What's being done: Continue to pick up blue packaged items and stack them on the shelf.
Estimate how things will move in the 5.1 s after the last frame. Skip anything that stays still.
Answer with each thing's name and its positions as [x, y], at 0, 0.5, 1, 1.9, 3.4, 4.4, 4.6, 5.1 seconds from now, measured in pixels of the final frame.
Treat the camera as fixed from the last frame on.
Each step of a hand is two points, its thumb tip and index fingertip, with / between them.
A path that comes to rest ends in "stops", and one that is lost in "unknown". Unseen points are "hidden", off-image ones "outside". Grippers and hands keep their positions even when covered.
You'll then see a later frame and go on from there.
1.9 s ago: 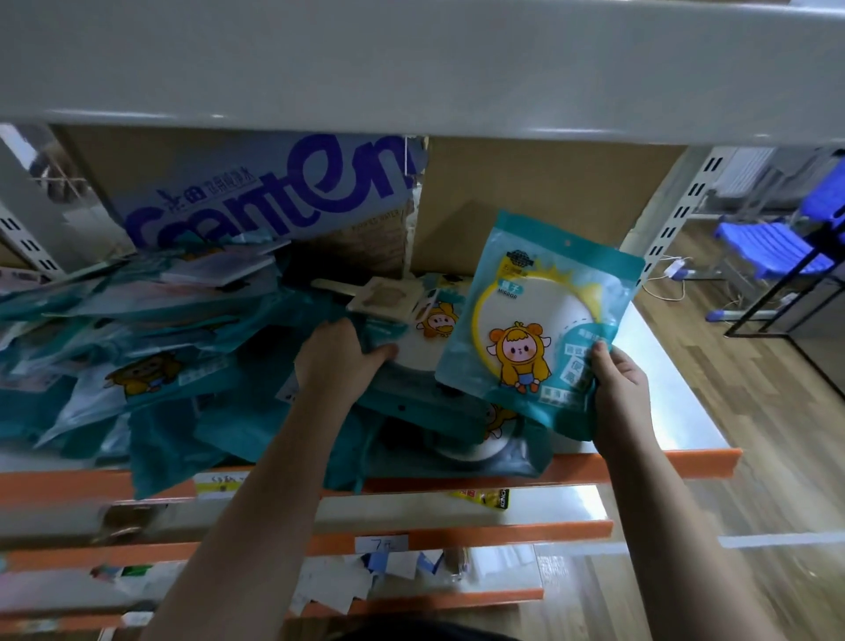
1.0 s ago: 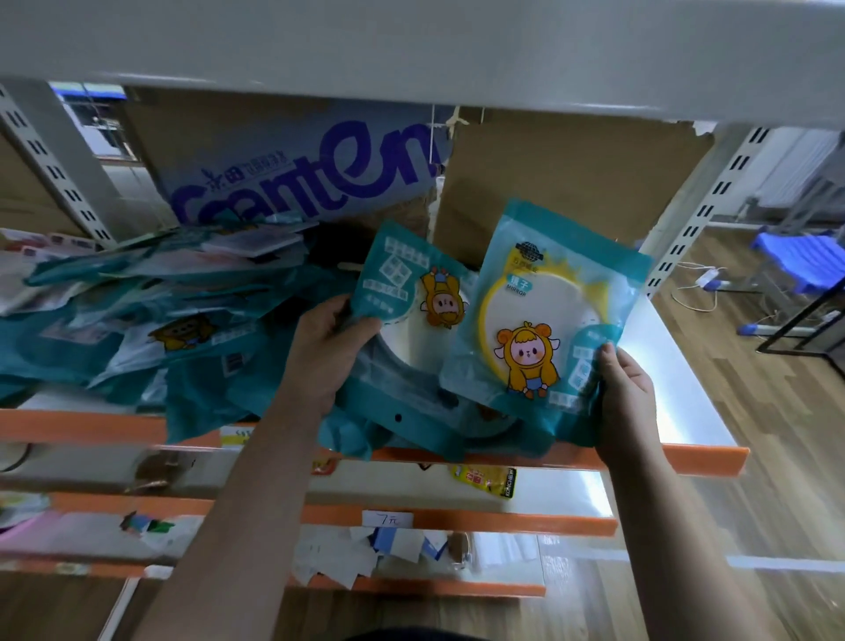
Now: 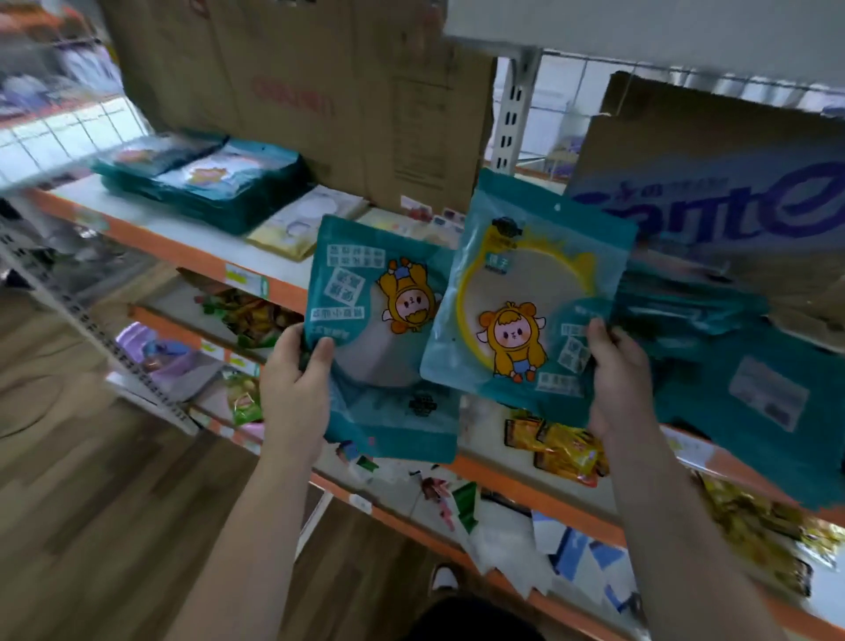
teal packet with yellow-rimmed mirror: [528, 297] [364, 210] [295, 174] [214, 161] stops
teal packet with gray-rimmed mirror: [383, 338] [276, 279] [211, 240] [155, 205] [186, 227] [216, 165] [216, 169] [203, 169]
left hand: [325, 333]/[329, 322] [196, 252]/[203, 246] [123, 204]/[130, 199] [47, 155]/[59, 159] [130, 147]/[126, 142] [87, 169]/[98, 166] stops
right hand: [587, 316]/[570, 321] [415, 220]/[399, 222] [335, 182]/[321, 184] [237, 168]/[238, 167] [130, 150]/[146, 162] [181, 133]/[187, 143] [176, 138]/[192, 152] [162, 150]/[174, 148]

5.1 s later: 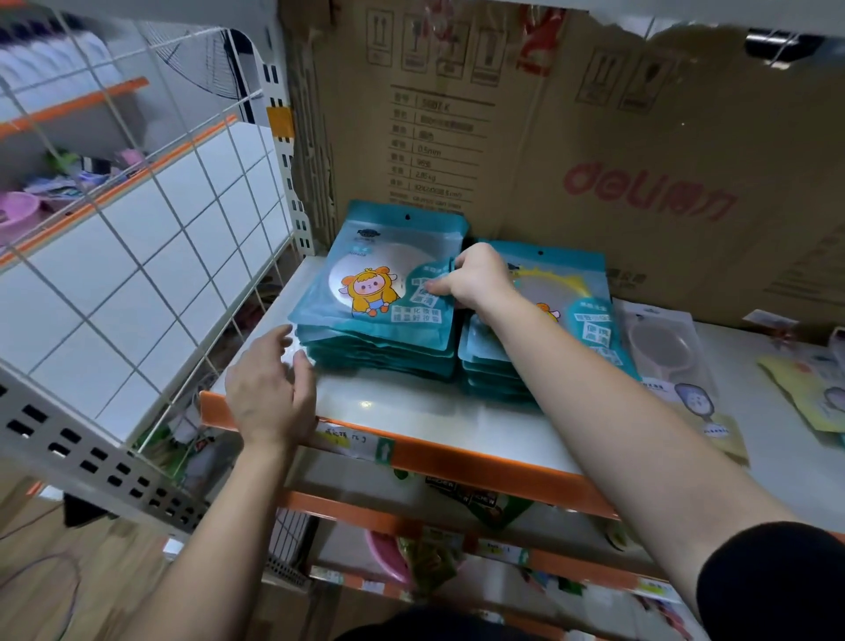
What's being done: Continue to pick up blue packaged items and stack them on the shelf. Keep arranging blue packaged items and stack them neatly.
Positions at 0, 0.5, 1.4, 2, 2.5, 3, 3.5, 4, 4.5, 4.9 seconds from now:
teal packet with gray-rimmed mirror: [385, 278] [405, 277] stops
left hand: [300, 351]/[292, 328] [311, 344]/[291, 316] outside/[828, 415] outside outside outside outside outside outside outside
right hand: [417, 289]/[452, 287] [466, 283]/[470, 274] outside outside outside outside outside outside outside outside

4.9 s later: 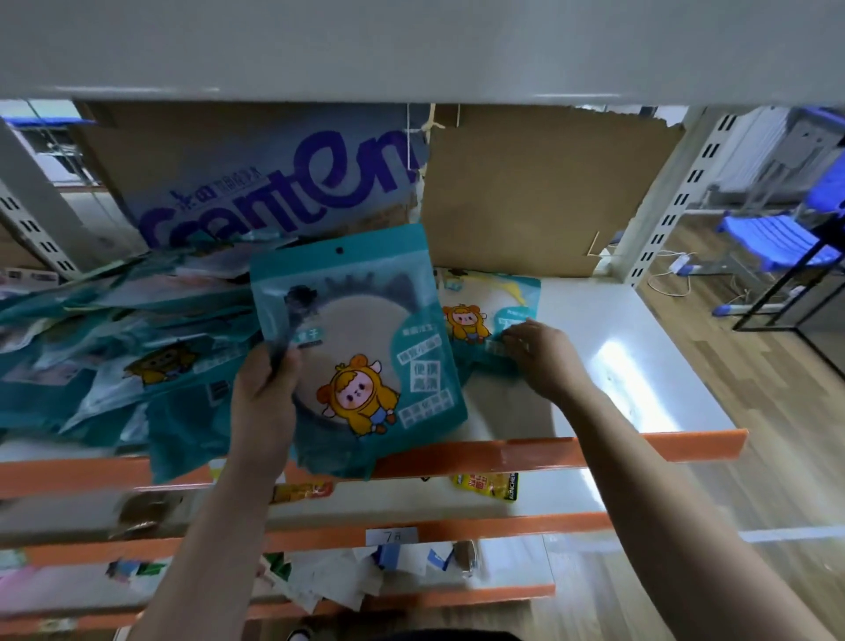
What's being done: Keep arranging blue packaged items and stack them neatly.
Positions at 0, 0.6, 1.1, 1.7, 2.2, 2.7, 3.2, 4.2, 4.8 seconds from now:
teal packet with gray-rimmed mirror: [357, 350] [357, 355] [378, 356] [389, 362] [241, 335] outside outside outside outside
teal packet with yellow-rimmed mirror: [486, 317] [497, 336] [505, 346] [527, 333] [443, 294] [96, 350] outside outside outside
left hand: [294, 350]/[303, 360] [292, 358]/[304, 367] [312, 357]/[319, 373] [322, 360]/[327, 372] [130, 351]/[141, 357] outside outside outside outside
right hand: [507, 334]/[501, 336] [507, 353]/[544, 323] [533, 358]/[548, 361] [569, 327]/[573, 327] [496, 300]/[478, 301] [129, 358]/[107, 378] outside outside outside

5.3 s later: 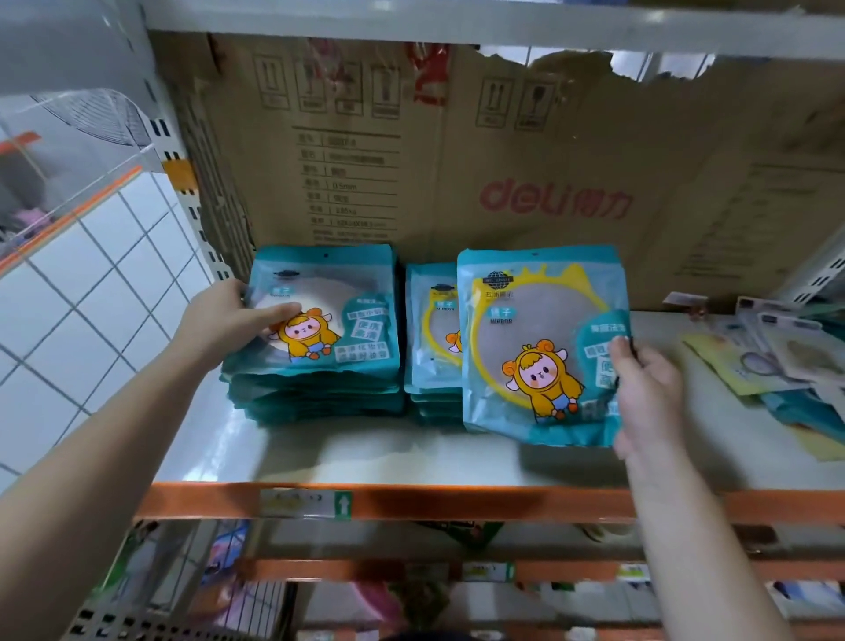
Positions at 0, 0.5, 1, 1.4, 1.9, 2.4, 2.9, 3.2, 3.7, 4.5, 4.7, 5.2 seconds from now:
teal packet with yellow-rimmed mirror: [544, 344] [540, 350] [486, 322] [474, 326] [478, 325] [487, 327] stops
left hand: [301, 301]/[269, 307] [303, 303]/[260, 308] [400, 409]/[387, 397] [399, 422]/[381, 418] [398, 426]/[381, 425] [458, 449]/[444, 450] [755, 489]/[723, 475] outside outside outside outside outside
right hand: [614, 335]/[600, 334] [611, 341]/[596, 338] [543, 301]/[533, 308] [514, 326]/[526, 312] [519, 323]/[540, 312] [586, 348]/[585, 358] outside outside outside outside outside outside

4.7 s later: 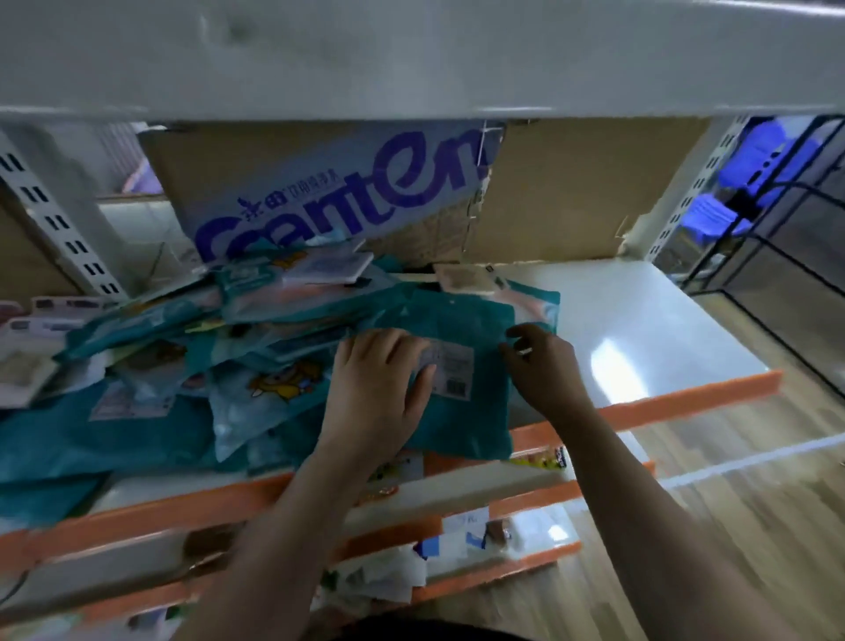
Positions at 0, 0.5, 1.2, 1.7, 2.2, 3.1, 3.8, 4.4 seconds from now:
teal packet with gray-rimmed mirror: [446, 370] [437, 370] [511, 333] [474, 298] [426, 350] [470, 367] [429, 366] [16, 544]
teal packet with orange-rimmed mirror: [531, 307] [531, 307] [531, 307] [531, 307] [512, 330] [547, 337] [596, 329] [337, 396]
left hand: [426, 362]/[414, 352] [420, 404]/[399, 394] [549, 358]/[513, 356] [428, 322]/[427, 339] [375, 374]/[386, 382] [419, 369]/[417, 388] [364, 386]/[373, 387] outside
right hand: [500, 346]/[507, 331] [476, 358]/[494, 328] [523, 308]/[537, 291] [545, 292]/[539, 291] [538, 334]/[555, 319] [585, 335]/[581, 343] [664, 347]/[653, 349] [396, 425]/[384, 430]

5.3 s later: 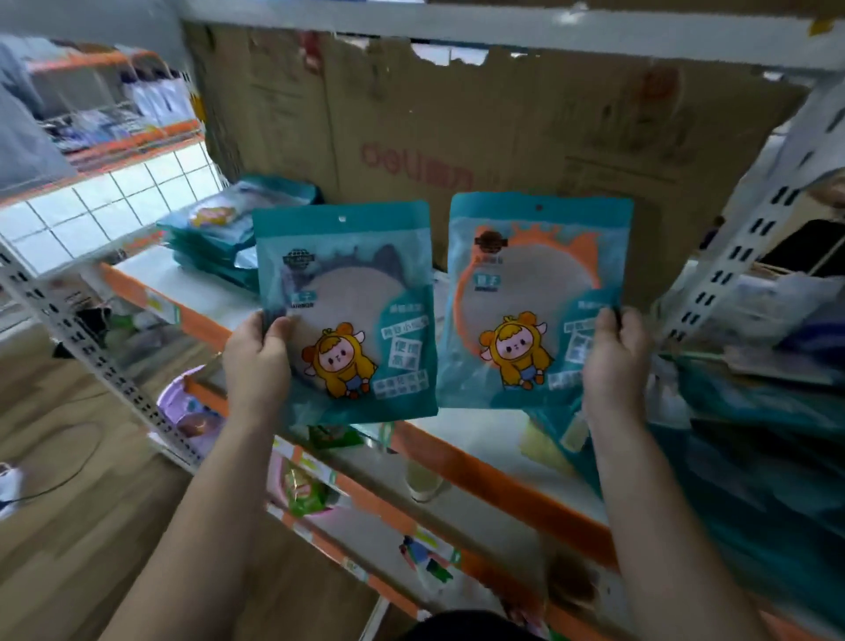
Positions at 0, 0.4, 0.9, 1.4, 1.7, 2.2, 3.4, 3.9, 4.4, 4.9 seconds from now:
teal packet with gray-rimmed mirror: [347, 313] [271, 248] [219, 197] [237, 206] [241, 211] [218, 202] [218, 202] hidden hidden hidden
teal packet with orange-rimmed mirror: [532, 301] [436, 266] [339, 241] [327, 255] [320, 250] [309, 232] [312, 239] [312, 239] hidden hidden
left hand: [285, 315]/[292, 312] [217, 238]/[226, 248] [190, 182]/[187, 188] [224, 196]/[208, 194] [226, 198]/[212, 189] [208, 258]/[212, 250] [250, 307]/[256, 313] [391, 435]/[401, 433] outside outside
right hand: [608, 309]/[596, 313] [496, 272]/[482, 272] [391, 250]/[376, 248] [372, 266]/[361, 262] [364, 257]/[353, 257] [324, 235]/[341, 235] [370, 288]/[378, 285] [530, 500]/[540, 486] outside outside

